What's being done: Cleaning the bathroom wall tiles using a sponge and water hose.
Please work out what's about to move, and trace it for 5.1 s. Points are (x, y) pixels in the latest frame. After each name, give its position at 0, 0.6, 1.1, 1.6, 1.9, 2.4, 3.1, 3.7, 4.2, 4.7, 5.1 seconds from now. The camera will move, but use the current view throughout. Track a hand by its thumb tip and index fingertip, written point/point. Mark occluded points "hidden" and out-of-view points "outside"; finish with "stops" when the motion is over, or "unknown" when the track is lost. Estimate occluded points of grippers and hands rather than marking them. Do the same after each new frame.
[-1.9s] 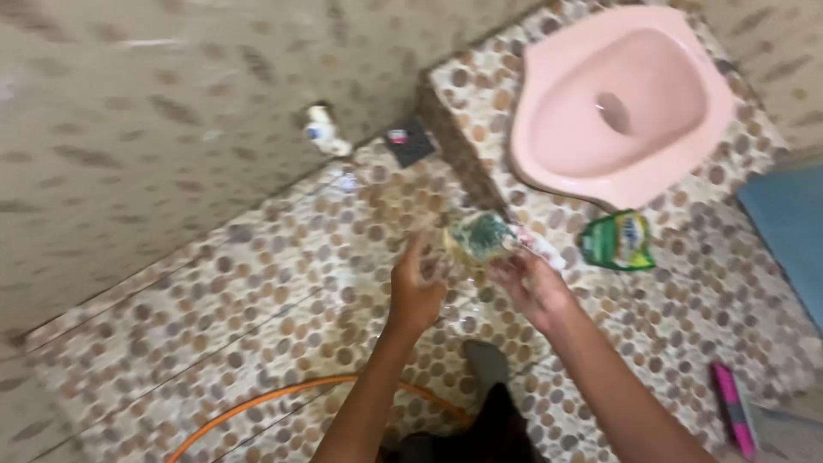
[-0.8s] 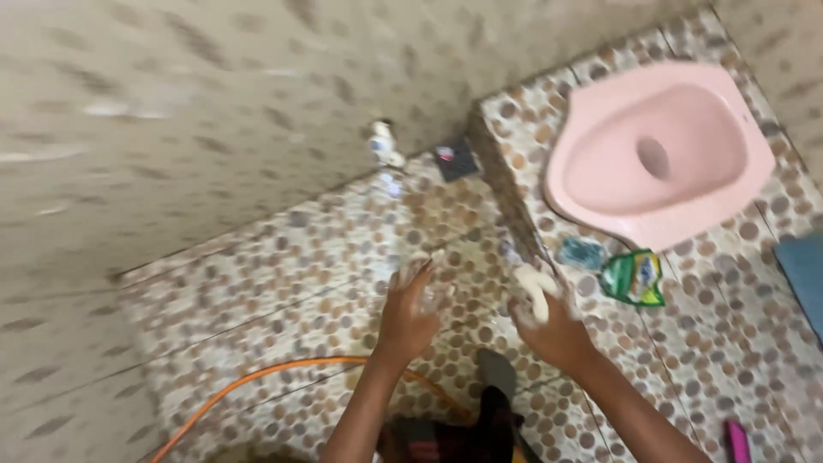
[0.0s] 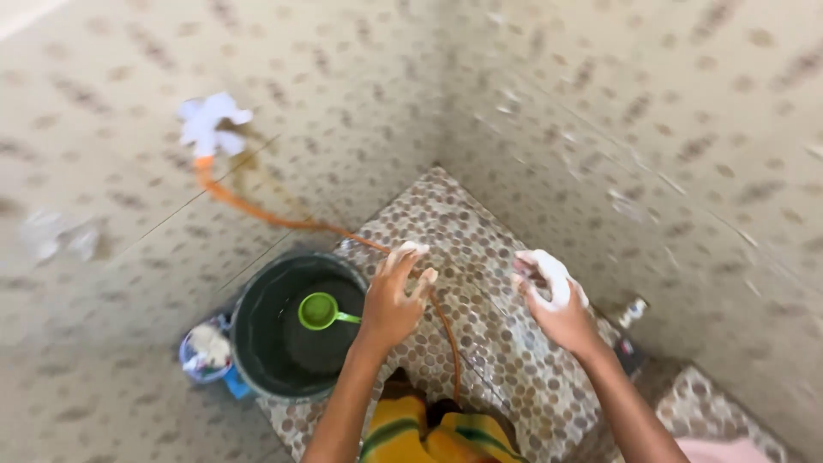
orange water hose: (360, 239) (360, 239) (360, 239) (360, 239) (360, 239) (360, 239) (360, 239) (360, 239) (360, 239) (459, 323) (483, 320)
white plastic tap lever: (239, 117) (239, 117) (451, 39) (490, 72) (183, 87) stops
left hand: (433, 274)/(424, 249) (455, 166)/(450, 137) (480, 161)/(485, 135) (479, 178)/(481, 146) (474, 179)/(476, 151) (399, 246)/(382, 215) (357, 331)/(320, 296) (388, 326)/(337, 286) (427, 322)/(392, 281) (436, 365)/(426, 335) (452, 354)/(456, 343)
right hand: (521, 279)/(524, 256) (476, 163)/(479, 160) (489, 157)/(493, 129) (504, 152)/(512, 130) (491, 162)/(509, 122) (442, 257)/(444, 209) (395, 325)/(407, 258) (410, 334)/(403, 265) (446, 338)/(457, 271) (467, 370)/(474, 332) (495, 360)/(486, 352)

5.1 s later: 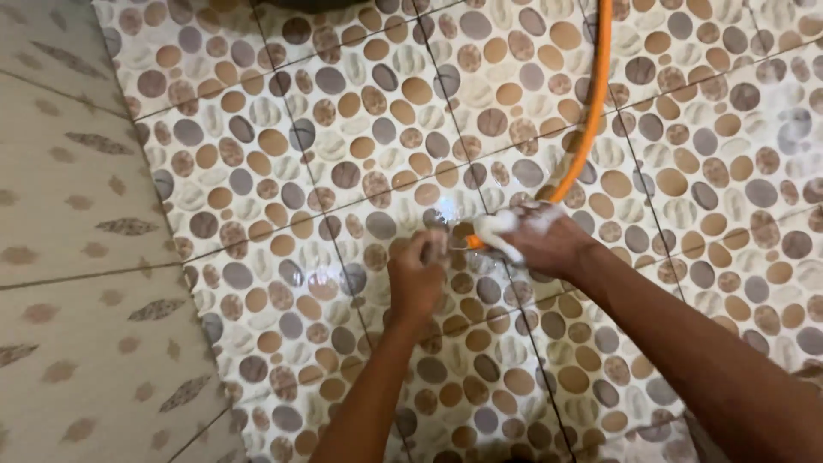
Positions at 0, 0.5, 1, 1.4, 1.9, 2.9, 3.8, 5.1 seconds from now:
left hand: (439, 259)/(441, 235) (329, 230)/(348, 223) unknown
right hand: (523, 249)/(500, 238) (381, 358)/(377, 341) (664, 401)/(525, 439) unknown

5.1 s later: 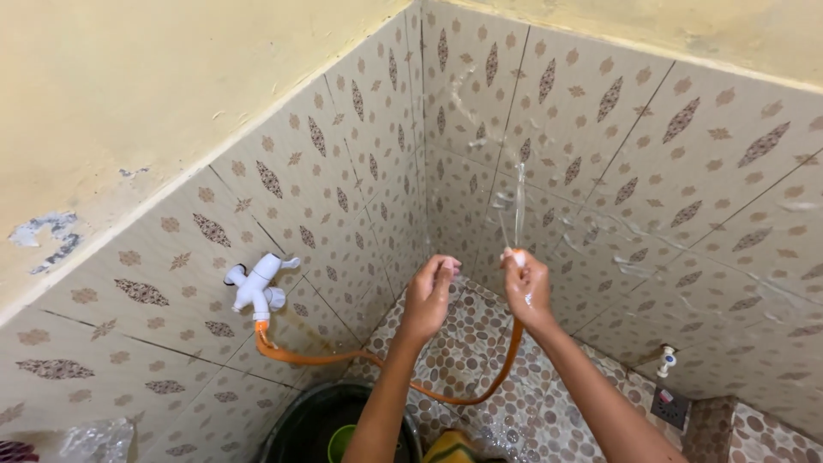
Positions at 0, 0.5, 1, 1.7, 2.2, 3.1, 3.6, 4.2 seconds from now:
orange water hose: (373, 358) (374, 358) (386, 347) (374, 361) (422, 376) (395, 361) (383, 365) (385, 356)
left hand: (447, 261)/(456, 264) (455, 261)/(461, 261) (516, 330)/(522, 336) (513, 332)/(505, 323) (470, 287)/(471, 280) (503, 328)/(508, 346) (502, 341)/(505, 344) (464, 314)/(467, 306)
right hand: (507, 254)/(501, 268) (510, 256)/(504, 274) (510, 244)/(518, 275) (531, 261)/(527, 293) (533, 281)/(526, 305) (500, 254)/(496, 268) (510, 263)/(505, 279) (510, 266)/(507, 285)

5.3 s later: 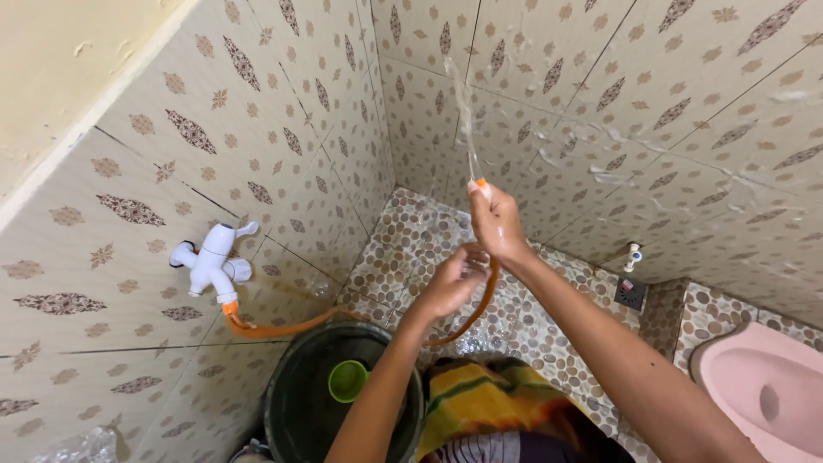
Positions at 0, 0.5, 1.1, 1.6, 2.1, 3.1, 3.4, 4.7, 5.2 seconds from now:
orange water hose: (360, 318) (381, 305) (391, 341) (398, 341) (363, 307) (352, 324) (353, 310) (346, 326) (347, 312)
left hand: (490, 273)/(491, 260) (452, 244)/(463, 233) (416, 245)/(426, 235) (430, 243)/(433, 225) (429, 261)/(431, 234) (425, 264)/(433, 237) (426, 263)/(435, 237) (430, 251)/(441, 227) (419, 250)/(430, 226)
right hand: (475, 186)/(478, 214) (491, 207)/(494, 234) (486, 218)/(487, 244) (484, 222)/(487, 246) (482, 226)/(479, 249) (483, 221)/(482, 243) (497, 219)/(485, 238) (477, 240)/(478, 249) (485, 230)/(481, 248)

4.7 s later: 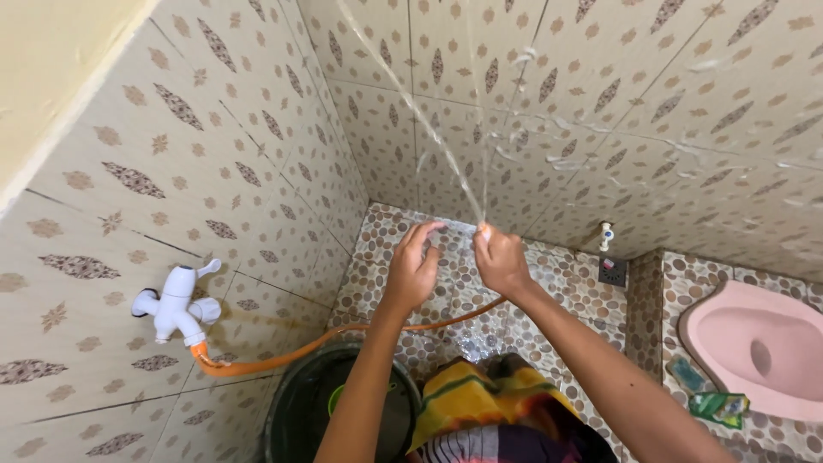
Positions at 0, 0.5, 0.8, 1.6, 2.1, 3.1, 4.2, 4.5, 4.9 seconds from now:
orange water hose: (360, 328) (360, 315) (361, 341) (379, 343) (380, 326) (391, 339) (372, 312) (373, 326) (413, 328)
left hand: (433, 246)/(441, 222) (422, 246)/(430, 222) (423, 249)/(428, 226) (436, 251)/(441, 228) (443, 248)/(450, 227) (444, 199)/(463, 222) (463, 230)/(474, 265) (474, 231)/(488, 266) (504, 223)/(516, 251)
right hand: (478, 231)/(479, 240) (483, 220)/(483, 238) (489, 216)/(488, 244) (499, 207)/(500, 230) (523, 203)/(517, 224) (490, 224)/(493, 251) (526, 158)/(492, 187) (498, 204)/(492, 222) (536, 201)/(534, 225)

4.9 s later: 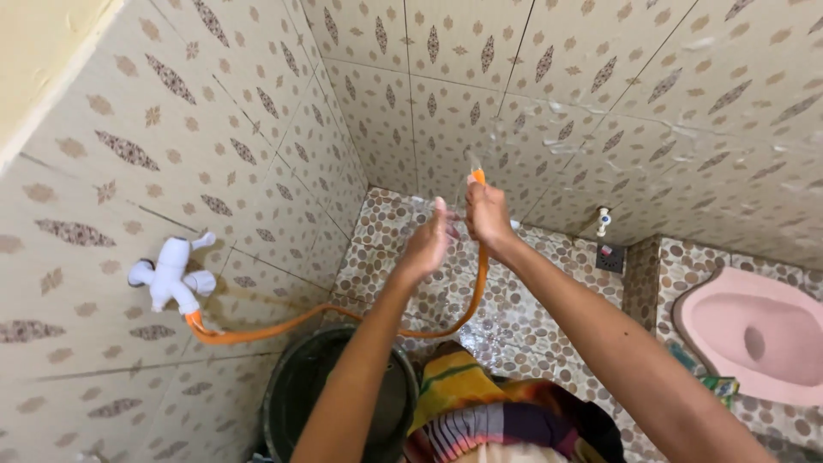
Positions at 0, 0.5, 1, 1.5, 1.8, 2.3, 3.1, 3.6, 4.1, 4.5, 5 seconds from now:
orange water hose: (356, 316) (365, 317) (364, 319) (366, 307) (368, 297) (345, 288) (344, 284) (333, 290) (338, 300) (345, 303) (342, 313)
left hand: (440, 204)/(459, 232) (440, 216)/(454, 233) (441, 221)/(456, 232) (437, 221)/(453, 235) (430, 222)/(449, 237) (413, 222)/(438, 236) (421, 209)/(446, 226) (434, 219)/(443, 226) (434, 213)/(443, 215) (454, 225)/(465, 224) (470, 207)/(479, 206)
right hand: (474, 181)/(473, 205) (484, 218)/(490, 244) (482, 226)/(486, 249) (476, 218)/(480, 250) (476, 214)/(478, 244) (458, 220)/(467, 247) (473, 223)/(473, 246) (468, 227)/(470, 251) (463, 212)/(464, 243) (465, 229)/(469, 261) (487, 214)/(484, 247)

